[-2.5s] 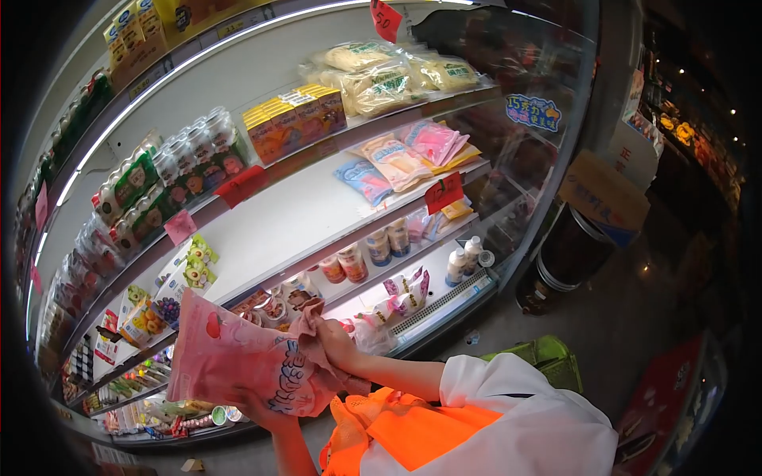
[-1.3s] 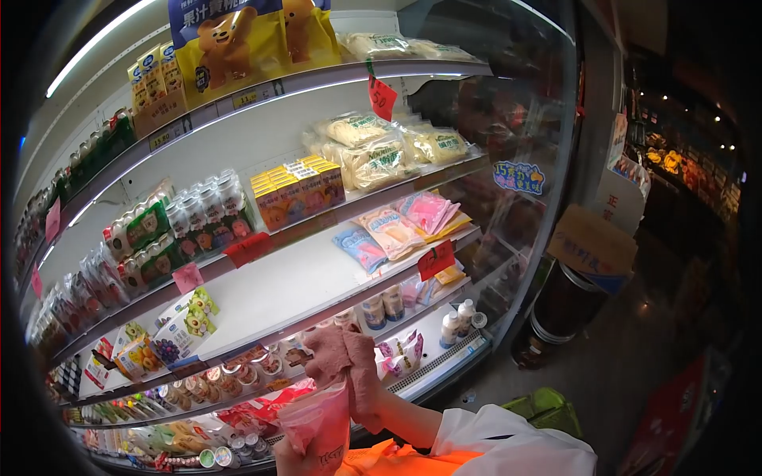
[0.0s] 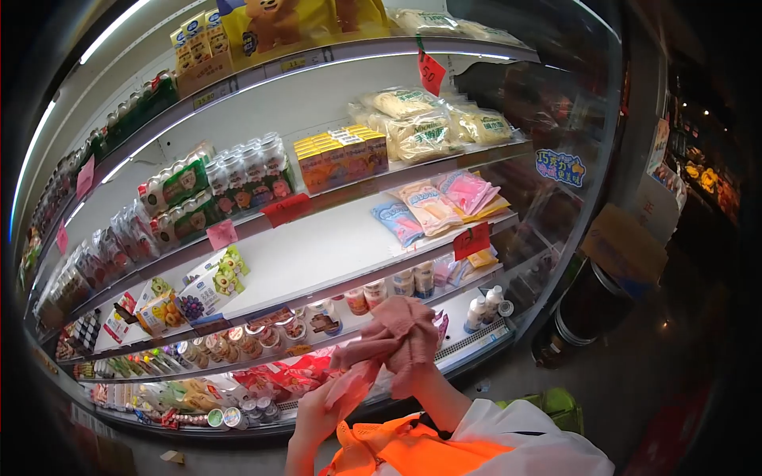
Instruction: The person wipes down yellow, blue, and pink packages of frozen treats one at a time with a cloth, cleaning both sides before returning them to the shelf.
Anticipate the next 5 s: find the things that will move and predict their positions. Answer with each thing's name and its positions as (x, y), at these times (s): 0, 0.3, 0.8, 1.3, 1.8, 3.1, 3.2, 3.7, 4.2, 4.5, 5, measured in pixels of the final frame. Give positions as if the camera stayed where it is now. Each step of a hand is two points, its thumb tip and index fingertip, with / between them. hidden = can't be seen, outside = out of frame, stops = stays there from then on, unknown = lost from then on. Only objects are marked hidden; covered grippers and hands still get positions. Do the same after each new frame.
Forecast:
pink frozen treat package: (352, 387) (335, 389) (349, 377) (344, 353) (322, 353) (316, 359) (305, 363) (314, 385) (325, 387) stops
dusty pink cloth: (393, 338) (384, 336) (363, 416) (393, 359) (397, 331) (362, 349) (345, 357) (407, 369) (432, 385) (426, 386) (434, 333)
left hand: (343, 401)/(346, 384) (329, 393)/(336, 380) (338, 387)/(348, 370) (336, 367)/(329, 348) (296, 353)/(318, 343) (294, 372)/(300, 362) (278, 371)/(286, 361) (288, 380)/(299, 371) (310, 391)/(317, 383) (334, 398)/(337, 398) (401, 352)/(404, 342)
right hand: (393, 321)/(386, 316) (379, 340)/(374, 333) (368, 367)/(349, 375) (386, 335)/(382, 343) (375, 393)/(375, 375) (349, 350)/(369, 349) (336, 361)/(353, 369) (440, 348)/(417, 349) (460, 368)/(442, 369) (451, 370)/(434, 371) (435, 362)/(430, 340)

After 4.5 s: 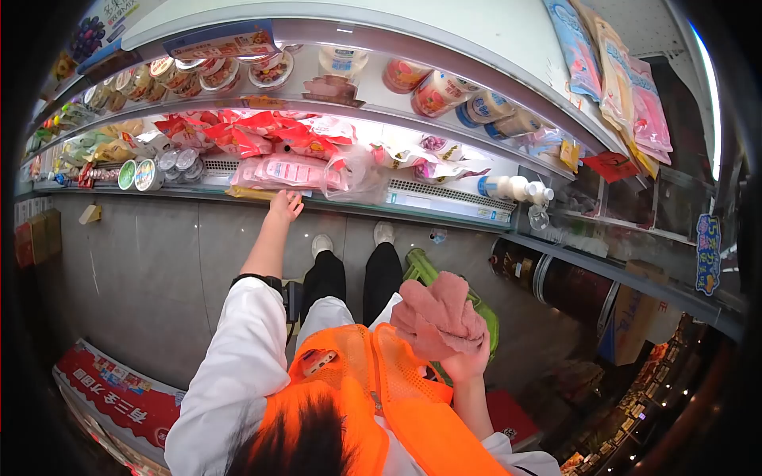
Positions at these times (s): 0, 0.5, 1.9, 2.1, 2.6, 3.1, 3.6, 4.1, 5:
dusty pink cloth: (437, 317) (531, 306) (623, 250) (614, 229) (599, 245) (547, 304) (576, 379) (528, 345) (622, 356)
peach-yellow frozen treat package: (614, 74) (614, 74) (646, 146) (621, 196) (569, 296) (496, 380) (478, 385) (472, 372) (389, 371)
left hand: (281, 190)/(285, 189) (463, 289)/(477, 268) (664, 163)/(650, 141) (639, 213)/(622, 187) (552, 336)/(564, 302) (467, 417)/(489, 384) (457, 429)/(472, 384) (448, 396)/(488, 368) (392, 409)/(388, 367)
right hand: (483, 326)/(463, 306) (500, 356)/(521, 317) (612, 252)/(621, 238) (609, 220)/(617, 201) (583, 224)/(579, 242) (556, 275)/(555, 270) (525, 386)/(561, 350) (561, 335)/(557, 310) (644, 346)/(654, 319)

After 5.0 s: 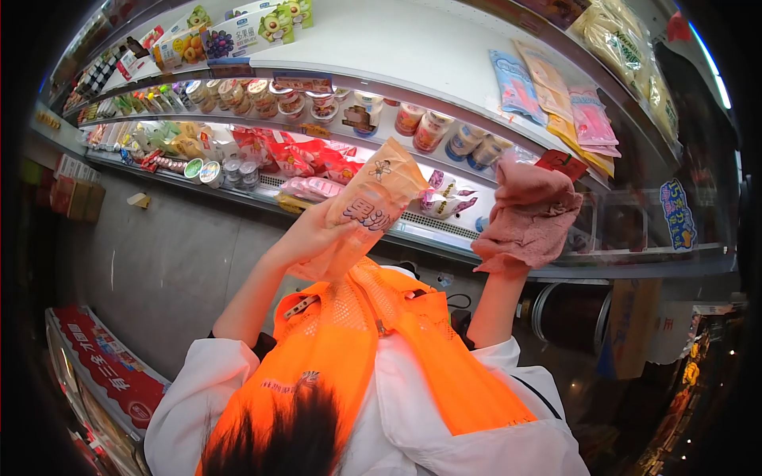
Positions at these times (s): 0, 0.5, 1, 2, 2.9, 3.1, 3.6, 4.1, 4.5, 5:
dusty pink cloth: (529, 214) (394, 208) (451, 184) (367, 165) (364, 197) (415, 148) (418, 152) (387, 186) (448, 171) (485, 167)
peach-yellow frozen treat package: (361, 211) (368, 224) (373, 208) (329, 141) (335, 163) (360, 194) (322, 148) (323, 122) (372, 197) (376, 192)
left hand: (357, 226)/(360, 203) (375, 243)/(382, 227) (351, 228)/(359, 200) (342, 170)/(341, 158) (323, 171)/(331, 158) (348, 199)/(357, 180) (301, 155)/(308, 140) (320, 170)/(311, 140) (346, 216)/(329, 143) (364, 224)/(352, 186)
right hand: (538, 196)/(540, 179) (393, 201)/(388, 186) (453, 154)/(462, 150) (353, 171)/(357, 156) (375, 151)/(375, 131) (438, 101)/(424, 95) (390, 151)/(396, 127) (406, 133)/(381, 125) (420, 159)/(427, 140) (520, 143)/(511, 124)

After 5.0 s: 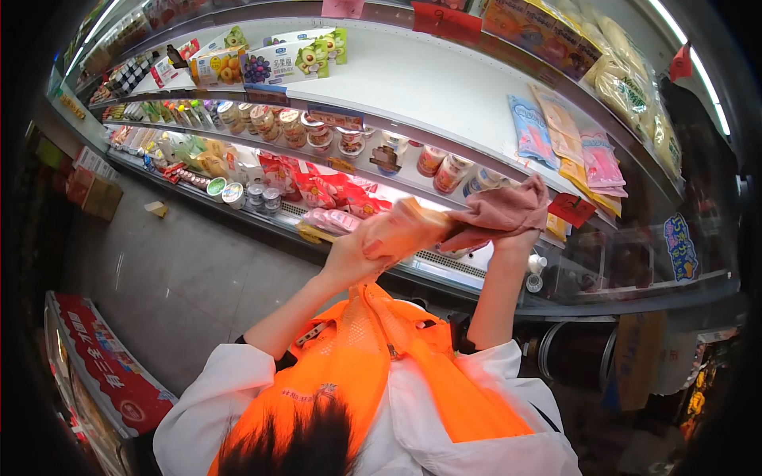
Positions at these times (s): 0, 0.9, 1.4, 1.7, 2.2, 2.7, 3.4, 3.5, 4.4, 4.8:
dusty pink cloth: (502, 211) (456, 228) (392, 215) (392, 243) (440, 213) (457, 231) (372, 190) (346, 207) (341, 191) (483, 210)
peach-yellow frozen treat package: (405, 230) (395, 243) (349, 207) (327, 189) (375, 259) (406, 245) (290, 224) (296, 223) (292, 211) (292, 211)
left hand: (392, 258)/(383, 223) (383, 277)/(369, 240) (354, 227)/(334, 198) (324, 203)/(306, 181) (370, 278)/(369, 242) (391, 269)/(390, 241) (274, 223)/(283, 224) (281, 220)/(290, 220) (284, 206)/(283, 208) (374, 195)/(380, 192)
right hand: (535, 189)/(527, 171) (459, 184)/(445, 188) (373, 216)/(388, 194) (372, 237)/(375, 211) (418, 220)/(426, 213) (451, 218)/(462, 207) (354, 193)/(364, 186) (333, 209)/(342, 205) (326, 196)/(341, 186) (465, 215)/(489, 205)

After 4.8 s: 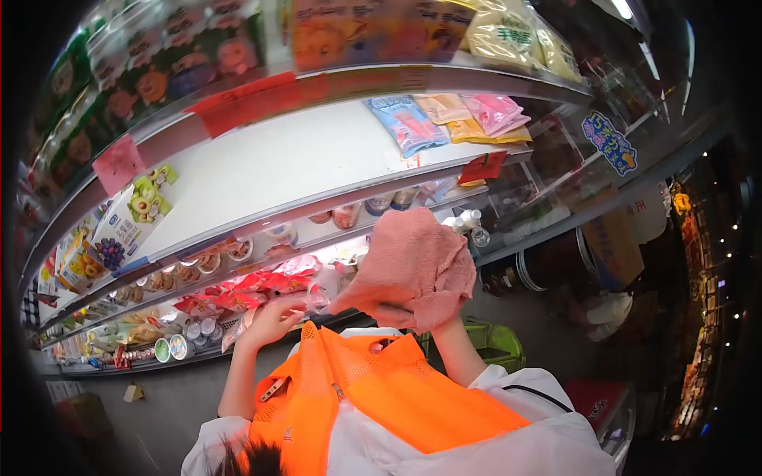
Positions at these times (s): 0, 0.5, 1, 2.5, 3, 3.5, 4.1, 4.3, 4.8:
dusty pink cloth: (413, 269) (564, 258) (577, 262) (353, 288) (291, 375) (366, 304) (332, 347) (342, 329) (379, 277)
blue frozen treat package: (406, 124) (403, 123) (402, 118) (291, 356) (269, 374) (307, 353) (299, 358) (305, 354) (257, 340)
left hand: (301, 315)/(302, 303) (396, 123)/(392, 131) (404, 117)/(400, 122) (294, 392)/(273, 366) (283, 397)/(267, 372) (308, 390)/(294, 366) (308, 393)/(295, 371) (315, 394)/(299, 369) (235, 358)/(238, 344)
right hand: (399, 286)/(415, 259) (548, 267)/(562, 247) (562, 270)/(574, 250) (323, 281)/(327, 276) (270, 375)/(259, 347) (366, 279)/(357, 278) (309, 345)/(308, 330) (340, 291)/(327, 292) (337, 299)/(347, 272)

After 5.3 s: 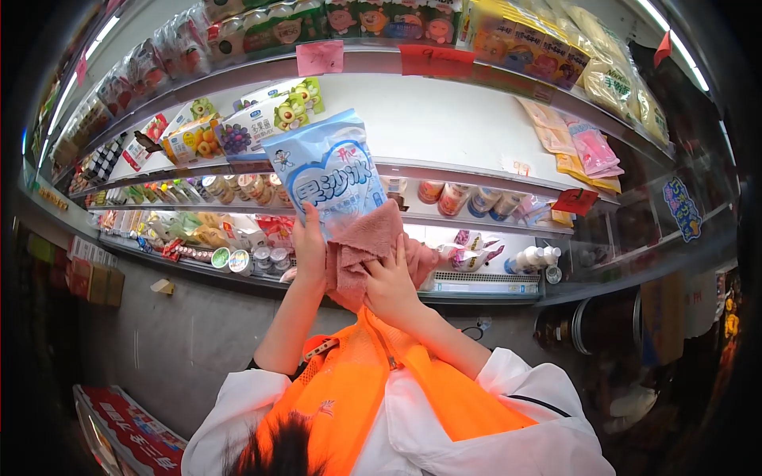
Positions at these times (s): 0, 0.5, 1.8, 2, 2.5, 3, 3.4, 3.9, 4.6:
dusty pink cloth: (369, 252) (418, 229) (409, 246) (426, 242) (435, 265) (373, 245) (363, 241) (373, 286) (434, 243)
blue frozen treat package: (327, 181) (376, 227) (333, 196) (335, 240) (330, 229) (343, 212) (339, 222) (286, 218) (330, 238)
left hand: (306, 200)/(327, 194) (369, 243)/(369, 231) (322, 223)/(316, 211) (342, 251)/(361, 235) (304, 230)/(317, 214) (333, 248)/(346, 232) (333, 251)/(347, 239) (240, 232)/(261, 206) (338, 264)/(337, 244)
right hand: (356, 287)/(351, 258) (434, 165)/(420, 164) (399, 219)/(400, 205) (384, 255)/(385, 255) (410, 243)/(439, 249) (352, 255)/(375, 222) (366, 243)/(366, 226) (374, 280)/(371, 264) (445, 223)/(426, 227)

